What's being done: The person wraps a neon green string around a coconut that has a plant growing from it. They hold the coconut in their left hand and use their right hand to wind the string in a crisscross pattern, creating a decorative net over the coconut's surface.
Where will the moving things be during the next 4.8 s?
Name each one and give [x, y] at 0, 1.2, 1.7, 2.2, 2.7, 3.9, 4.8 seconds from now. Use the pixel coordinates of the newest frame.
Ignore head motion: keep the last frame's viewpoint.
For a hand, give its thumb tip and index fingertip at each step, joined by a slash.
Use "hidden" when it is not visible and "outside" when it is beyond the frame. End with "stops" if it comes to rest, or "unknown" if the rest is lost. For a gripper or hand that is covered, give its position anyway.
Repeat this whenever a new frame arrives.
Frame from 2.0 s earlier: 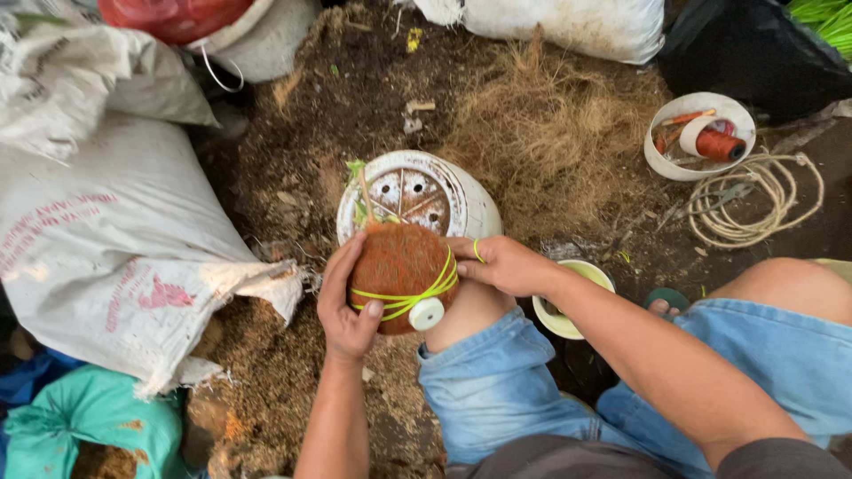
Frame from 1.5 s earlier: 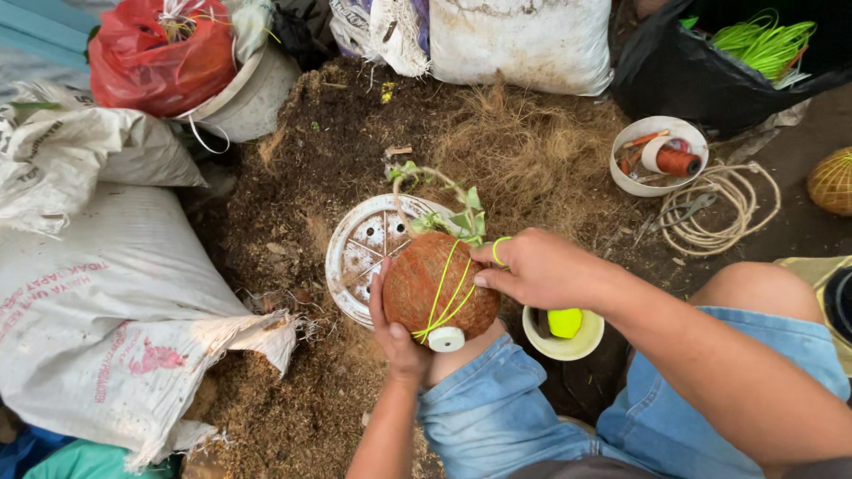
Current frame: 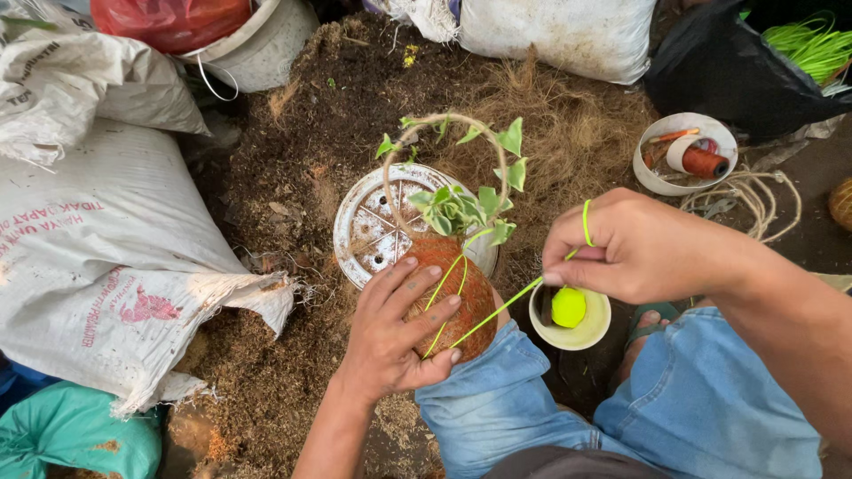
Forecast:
brown coconut fiber ball with plant and hoop: [446, 295] [436, 304] [434, 312] [420, 315] [417, 316] [430, 304] [407, 295]
neon green string: [526, 289] [463, 254] [437, 292] [449, 291] [442, 292] [474, 318] [445, 313]
left hand: [455, 349]/[455, 302] [395, 391]/[376, 289] [452, 347]/[388, 268] [438, 347]/[389, 271] [421, 349]/[381, 276] [420, 278]/[401, 260] [360, 273]/[380, 240]
right hand: [552, 285]/[551, 278] [472, 262]/[465, 271] [446, 304]/[457, 272] [465, 285]/[476, 280] [451, 283]/[466, 287] [487, 326]/[489, 322] [453, 315]/[459, 328]

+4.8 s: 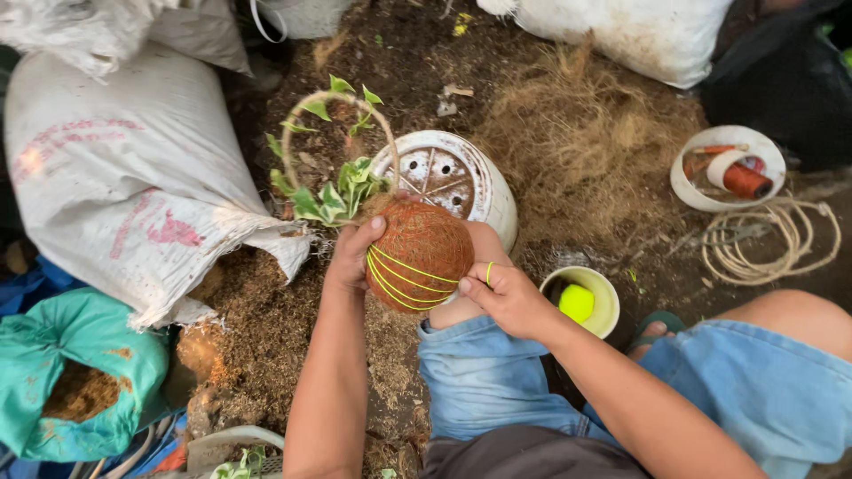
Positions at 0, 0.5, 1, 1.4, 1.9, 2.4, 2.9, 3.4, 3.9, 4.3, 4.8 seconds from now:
brown coconut fiber ball with plant and hoop: [419, 255] [446, 249] [451, 244] [449, 242] [442, 249] [453, 246] [451, 246] [441, 246] [441, 248] [437, 241] [457, 245]
neon green string: [453, 281] [458, 271] [470, 274] [515, 269] [530, 309] [546, 378] [523, 301] [486, 275] [480, 253] [484, 234] [477, 257]
left hand: [378, 224]/[402, 200] [389, 217]/[399, 237] [460, 260]/[466, 218] [451, 255]/[457, 214] [426, 259]/[438, 228] [439, 283]/[450, 243] [433, 261]/[442, 234] [417, 255]/[426, 229] [433, 283]/[416, 225] [396, 288]/[373, 224] [461, 275]/[456, 212]
right hand: [460, 283]/[463, 297] [469, 270]/[479, 291] [477, 267]/[482, 266] [582, 329]/[622, 181] [547, 325]/[557, 331] [580, 400]/[590, 409] [540, 306]/[548, 320] [499, 275]/[501, 277] [489, 257]/[473, 239] [497, 244]/[484, 228] [490, 259]/[488, 240]

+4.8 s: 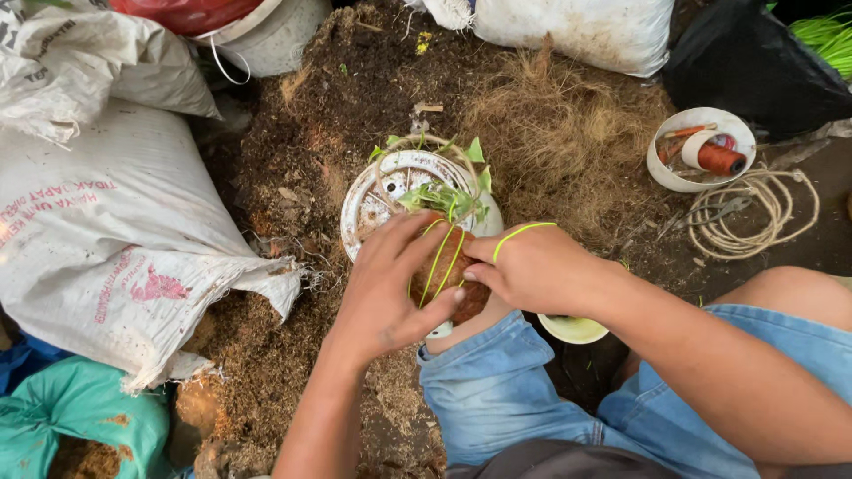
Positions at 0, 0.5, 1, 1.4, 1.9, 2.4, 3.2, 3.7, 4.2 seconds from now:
brown coconut fiber ball with plant and hoop: [439, 269] [444, 273] [446, 276] [450, 275] [450, 272] [448, 272] [436, 300] [449, 301] [445, 309]
neon green string: [462, 277] [565, 245] [497, 294] [518, 285] [505, 264] [476, 247] [447, 259] [480, 263] [468, 292]
left hand: [448, 299]/[433, 235] [455, 302]/[458, 257] [462, 314]/[467, 267] [450, 296]/[460, 258] [453, 296]/[460, 260] [455, 306]/[456, 262] [424, 392]/[397, 308] [405, 346]/[404, 271] [474, 336]/[398, 262]
right hand: [475, 277]/[470, 258] [622, 228]/[583, 166] [525, 294]/[543, 285] [533, 292]/[544, 284] [524, 257]/[546, 249] [483, 238]/[485, 237] [465, 283]/[453, 270] [478, 295]/[499, 277] [479, 303]/[482, 275]

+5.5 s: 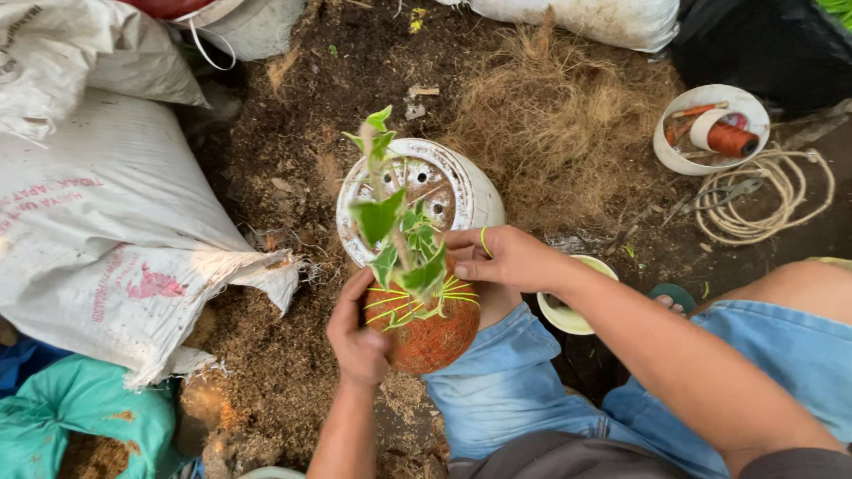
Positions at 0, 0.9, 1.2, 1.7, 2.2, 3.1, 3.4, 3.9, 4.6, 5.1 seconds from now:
brown coconut fiber ball with plant and hoop: [422, 311] [418, 301] [422, 300] [420, 294] [438, 281] [426, 269] [424, 271] [435, 270] [440, 275] [442, 274]
neon green string: [450, 281] [451, 308] [476, 305] [467, 296] [461, 288] [464, 272] [475, 268] [516, 363] [537, 345] [500, 312]
left hand: [372, 329]/[373, 269] [428, 292]/[387, 253] [425, 289]/[392, 245] [409, 285]/[397, 252] [386, 246]/[412, 212] [460, 303]/[445, 237] [458, 302]/[443, 237] [452, 294]/[436, 235] [442, 306]/[428, 255] [436, 303]/[418, 249]
right hand: [458, 272]/[445, 257] [440, 313]/[446, 266] [497, 310]/[520, 311] [483, 295]/[491, 298] [478, 297]/[501, 316] [473, 276]/[485, 286] [490, 272]/[493, 272] [577, 406]/[600, 330] [563, 363]/[599, 389] [518, 317]/[530, 334]

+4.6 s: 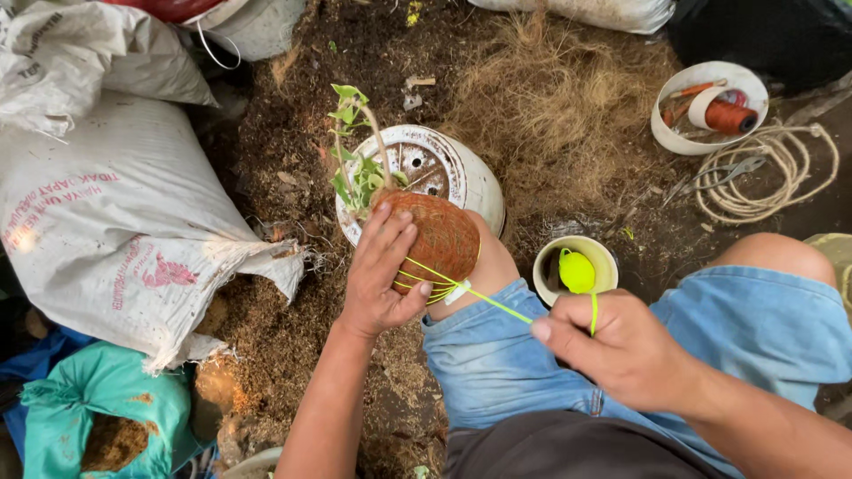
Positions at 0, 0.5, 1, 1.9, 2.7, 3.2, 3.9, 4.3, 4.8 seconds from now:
brown coconut fiber ball with plant and hoop: [426, 246] [428, 245] [420, 249] [442, 234] [444, 230] [446, 230] [434, 237] [449, 242] [434, 250]
neon green string: [519, 315] [489, 287] [461, 250] [512, 250] [556, 250] [531, 218] [468, 220] [497, 230] [464, 263]
left hand: [428, 277]/[414, 226] [421, 273]/[405, 220] [403, 275]/[371, 219] [438, 256]/[422, 211] [457, 272]/[426, 217] [456, 270]/[425, 215] [439, 279]/[404, 225] [416, 304]/[386, 239] [469, 308]/[414, 244]
right hand: [543, 332]/[578, 358] [507, 292]/[519, 310] [471, 261]/[453, 237] [529, 255]/[551, 251] [593, 255]/[618, 254] [547, 214]/[571, 217] [475, 217]/[463, 209] [506, 227]/[495, 216] [476, 261]/[490, 254]

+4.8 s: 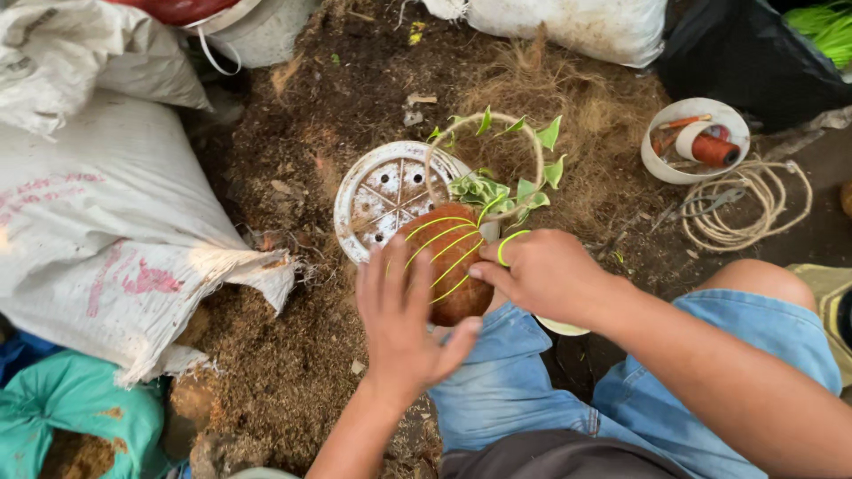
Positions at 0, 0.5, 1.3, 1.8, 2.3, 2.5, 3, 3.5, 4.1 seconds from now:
brown coconut fiber ball with plant and hoop: [439, 263] [429, 271] [428, 270] [422, 278] [438, 292] [428, 297] [428, 299] [428, 300] [422, 304]
neon green string: [466, 277] [467, 279] [476, 241] [448, 254] [461, 280] [437, 297] [460, 296] stops
left hand: [472, 320]/[420, 257] [468, 307]/[430, 260] [456, 310]/[411, 263] [444, 317]/[390, 270] [430, 309]/[397, 242] [453, 307]/[417, 247] [450, 321]/[414, 242] [450, 324]/[414, 248] [425, 310]/[398, 252]
right hand: [478, 275]/[491, 269] [487, 281]/[482, 264] [490, 244]/[495, 244] [458, 253]/[447, 240] [471, 277]/[478, 270] [446, 294]/[458, 284] [472, 291]/[490, 291] [466, 288]/[477, 285] [469, 295]/[488, 292]

